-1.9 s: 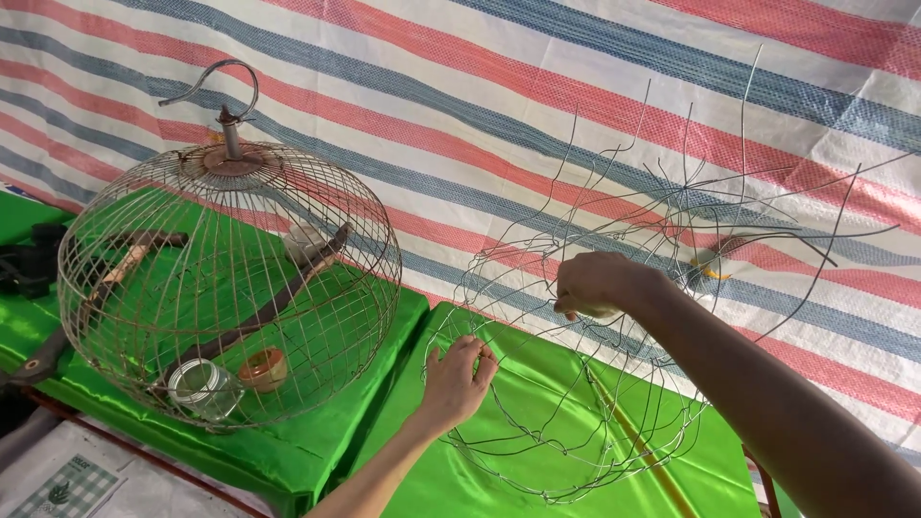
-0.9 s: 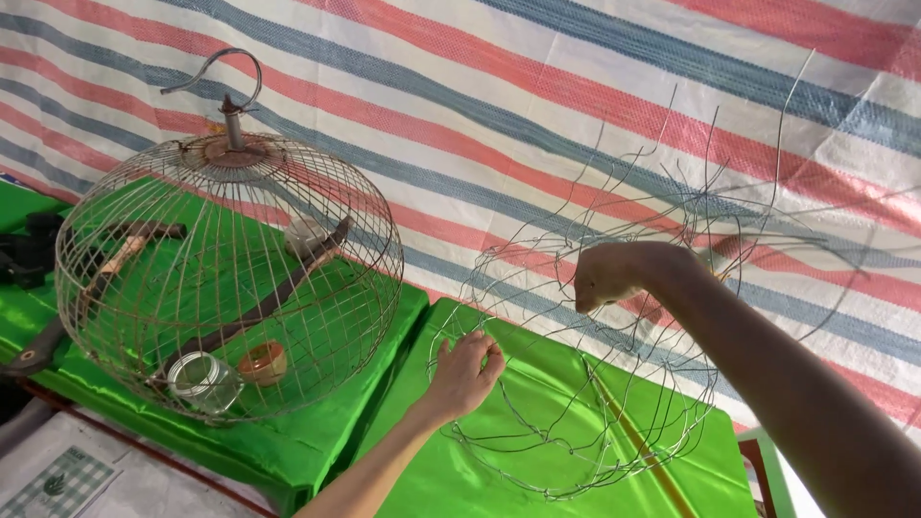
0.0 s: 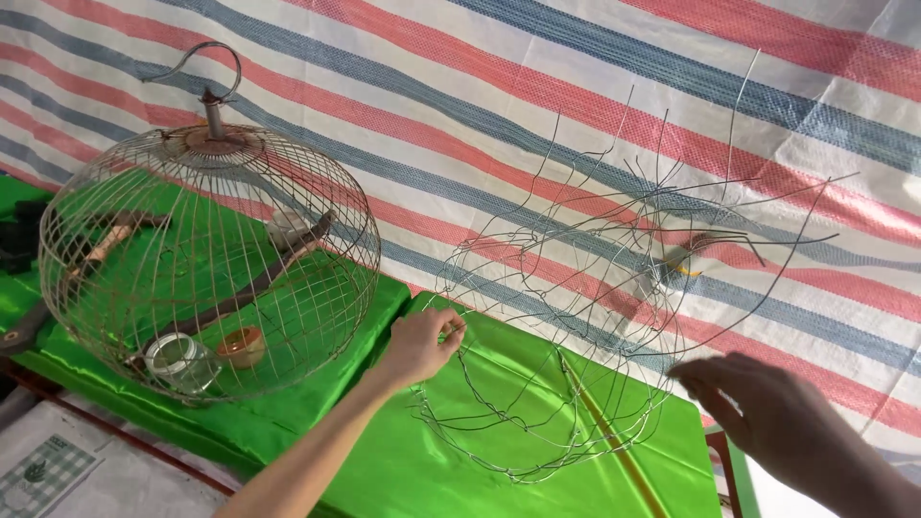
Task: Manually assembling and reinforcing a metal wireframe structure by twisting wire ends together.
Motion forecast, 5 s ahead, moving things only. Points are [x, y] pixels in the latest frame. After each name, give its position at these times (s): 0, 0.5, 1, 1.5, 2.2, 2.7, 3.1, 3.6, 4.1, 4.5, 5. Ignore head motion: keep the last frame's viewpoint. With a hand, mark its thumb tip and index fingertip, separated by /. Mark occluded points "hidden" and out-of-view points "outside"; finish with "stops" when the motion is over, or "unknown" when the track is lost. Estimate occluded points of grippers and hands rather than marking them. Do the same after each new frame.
unfinished wire mesh frame: [554, 319] [556, 318] [562, 324] [563, 321] [558, 322] [579, 328] [576, 327] [562, 345] [551, 342] [565, 325] [559, 327]
left hand: [461, 337]/[459, 333] [459, 349]/[455, 345] [465, 352]/[465, 343] [439, 311]/[428, 296] [441, 311]/[445, 298] [449, 291]/[453, 282] [472, 243]/[481, 246] [483, 230]/[490, 248] [452, 239]/[455, 233] [507, 323]/[511, 316] [524, 325]/[524, 319]
right hand: [697, 391]/[674, 375] [680, 362]/[677, 346] [694, 351]/[681, 326] [706, 325]/[698, 311] [680, 339]/[665, 330] [717, 343]/[697, 333] [730, 377]/[697, 368] [660, 447]/[638, 437] [679, 452]/[663, 425] [574, 338]/[568, 311] [557, 330]/[545, 317]

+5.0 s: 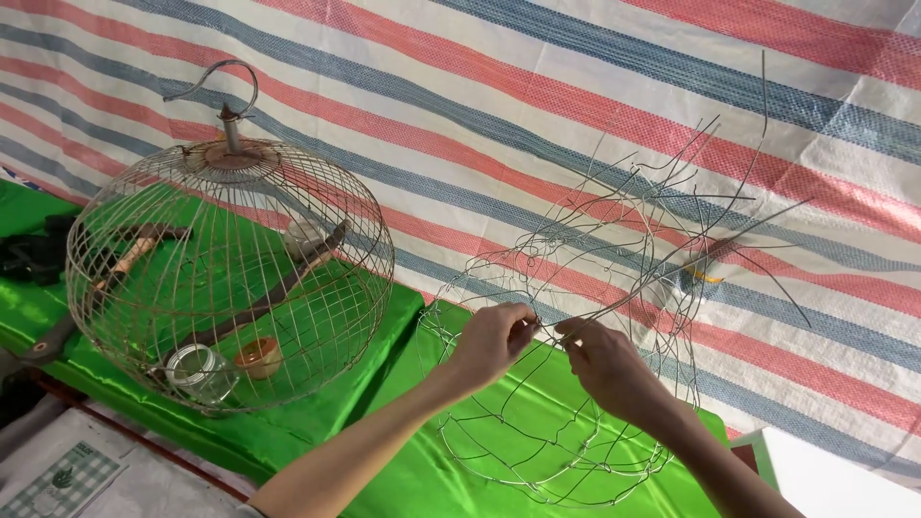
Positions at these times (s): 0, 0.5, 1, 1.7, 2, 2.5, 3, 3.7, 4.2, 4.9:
left hand: [535, 335]/[535, 329] [528, 300]/[537, 323] [553, 297]/[539, 320] [536, 294]/[537, 308] [530, 296]/[536, 307] [532, 277]/[534, 314] [547, 355]/[547, 314] [567, 345]/[556, 355] [561, 340]/[557, 336] [556, 336]/[545, 358]
right hand: [569, 342]/[556, 328] [563, 352]/[546, 322] [537, 328]/[556, 332] [549, 330]/[541, 347] [532, 352]/[538, 321] [576, 268]/[547, 288] [577, 268]/[545, 284] [569, 265]/[547, 295] [567, 277]/[552, 297] [579, 258]/[563, 288]

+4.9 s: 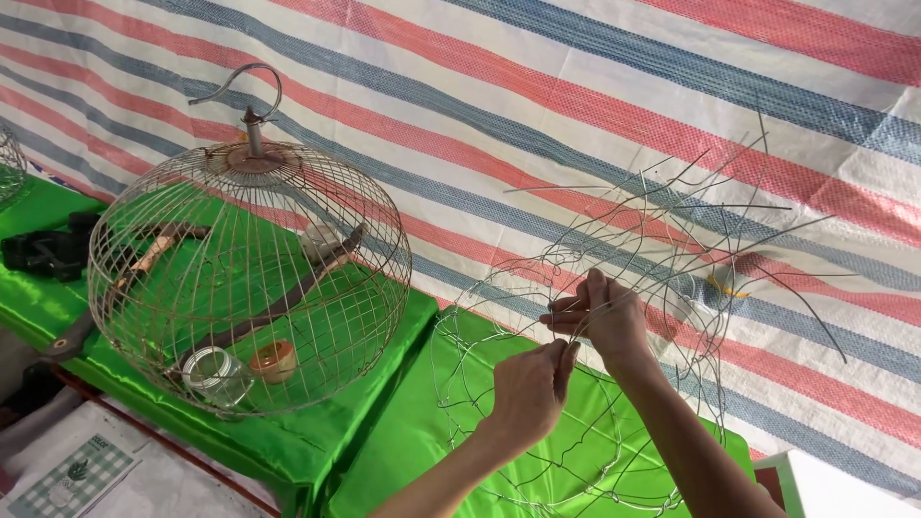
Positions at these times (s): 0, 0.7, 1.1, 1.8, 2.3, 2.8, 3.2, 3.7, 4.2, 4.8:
left hand: [573, 348]/[561, 370] [581, 365]/[573, 337] [488, 350]/[468, 296] [465, 356]/[470, 292] [503, 330]/[476, 275] [507, 315]/[502, 284] [503, 312]/[492, 282] [514, 311]/[513, 280] [511, 303]/[509, 276] [462, 329]/[478, 282]
right hand: [598, 269]/[581, 299] [557, 302]/[545, 312] [551, 294]/[546, 313] [554, 274]/[544, 304] [558, 271]/[544, 299] [550, 272]/[537, 301] [546, 271]/[532, 301] [552, 272]/[538, 299] [554, 268]/[536, 289] [563, 262]/[549, 284]

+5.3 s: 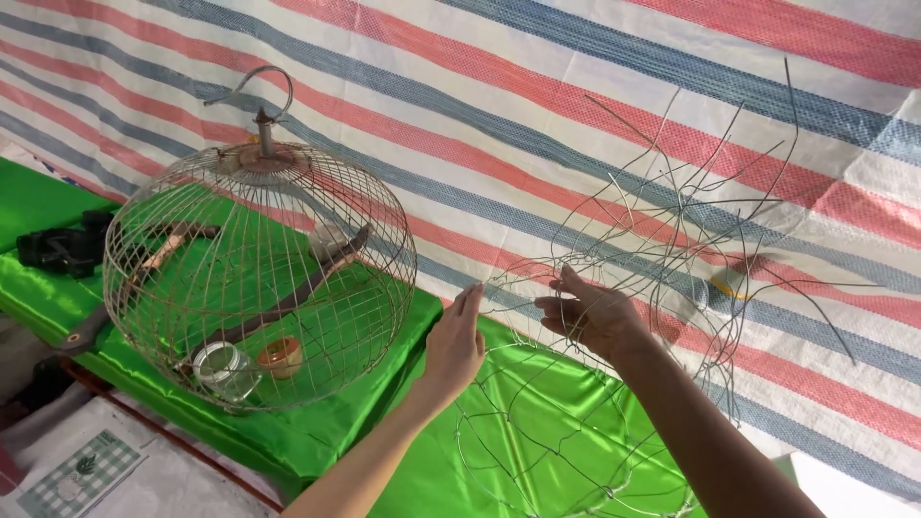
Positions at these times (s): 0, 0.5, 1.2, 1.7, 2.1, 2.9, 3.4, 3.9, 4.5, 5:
unfinished wire mesh frame: [599, 350] [595, 364] [606, 374] [607, 379] [602, 369] stops
left hand: [473, 327]/[480, 286] [476, 308]/[478, 291] [499, 314]/[489, 295] [546, 371]/[546, 368] [542, 363]/[554, 362] [543, 349]/[554, 344] [545, 357]/[551, 354] [542, 365]/[556, 333] [581, 311]/[594, 299] [548, 327]/[558, 279]
right hand: [571, 266]/[558, 286] [666, 387]/[629, 364] [703, 392]/[721, 350] [603, 388]/[601, 354] [584, 379]/[577, 357] [564, 346]/[558, 336] [563, 348]/[561, 348] [559, 353]/[565, 326] [573, 345]/[577, 320] [646, 366]/[612, 344]

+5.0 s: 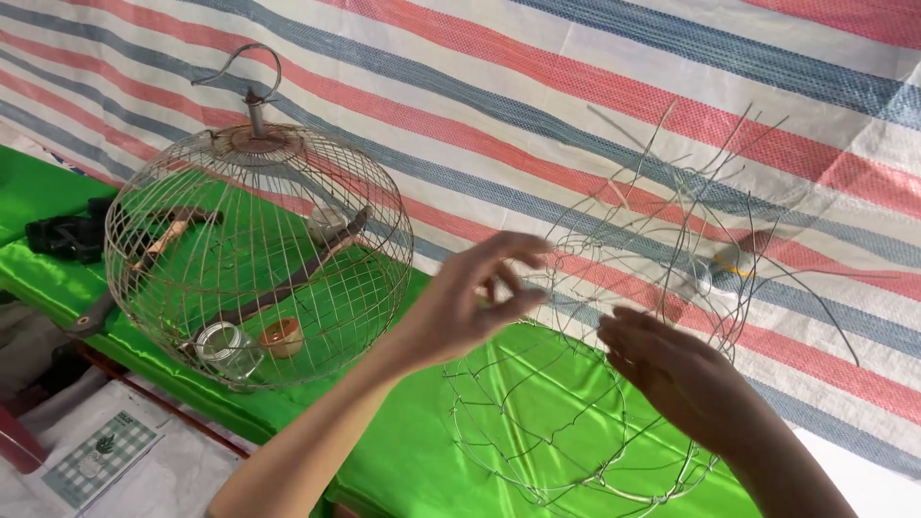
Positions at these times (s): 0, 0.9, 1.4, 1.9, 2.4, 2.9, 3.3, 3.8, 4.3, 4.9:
left hand: [536, 298]/[545, 249] [484, 333]/[487, 265] [473, 292]/[469, 282] [466, 295]/[465, 284] [467, 297]/[465, 290] [496, 291]/[478, 254] [488, 269]/[472, 284] [493, 284]/[484, 246] [529, 270]/[539, 245] [549, 251]/[538, 265]
right hand: [638, 335]/[606, 316] [770, 342]/[744, 324] [754, 339]/[740, 322] [747, 339]/[738, 320] [748, 340]/[737, 320] [753, 340]/[741, 320] [754, 337]/[741, 317] [754, 340]/[742, 317] [748, 348]/[732, 323] [746, 349]/[731, 327]

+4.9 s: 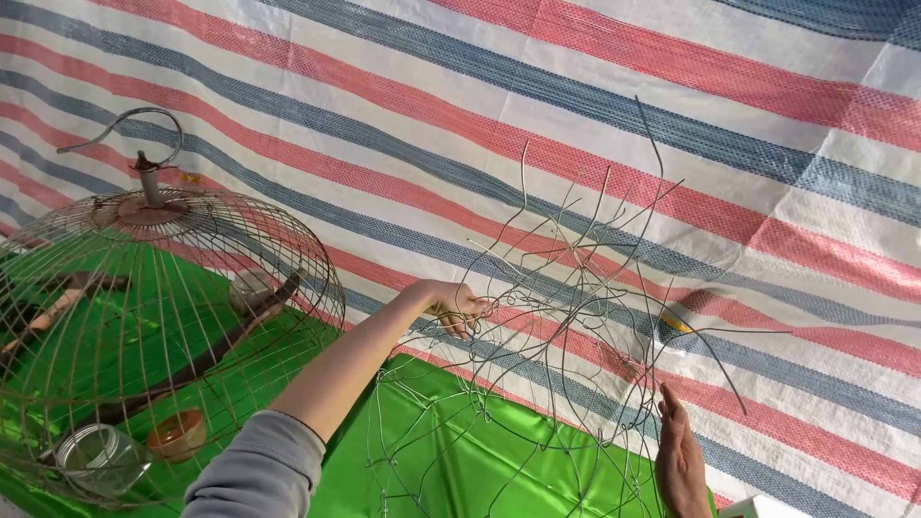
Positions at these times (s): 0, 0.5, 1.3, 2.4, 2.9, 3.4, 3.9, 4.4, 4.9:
unfinished wire mesh frame: [521, 403] [522, 404] [518, 405] [523, 414] [517, 413] [517, 414] [514, 423] [514, 423] [508, 418]
left hand: [487, 307]/[477, 321] [485, 316]/[477, 319] [482, 303]/[471, 312] [398, 266]/[404, 255] [389, 340]/[389, 332] [380, 338]/[380, 325] [372, 349]/[363, 319] [412, 419]/[435, 406] [431, 447]/[432, 420]
right hand: [679, 413]/[665, 386] [654, 424]/[665, 392] [658, 409]/[653, 398] [655, 408]/[678, 361] [636, 397]/[637, 362] [646, 385]/[647, 353] [696, 401]/[686, 366] [500, 458]/[491, 414] [482, 398]/[479, 402]

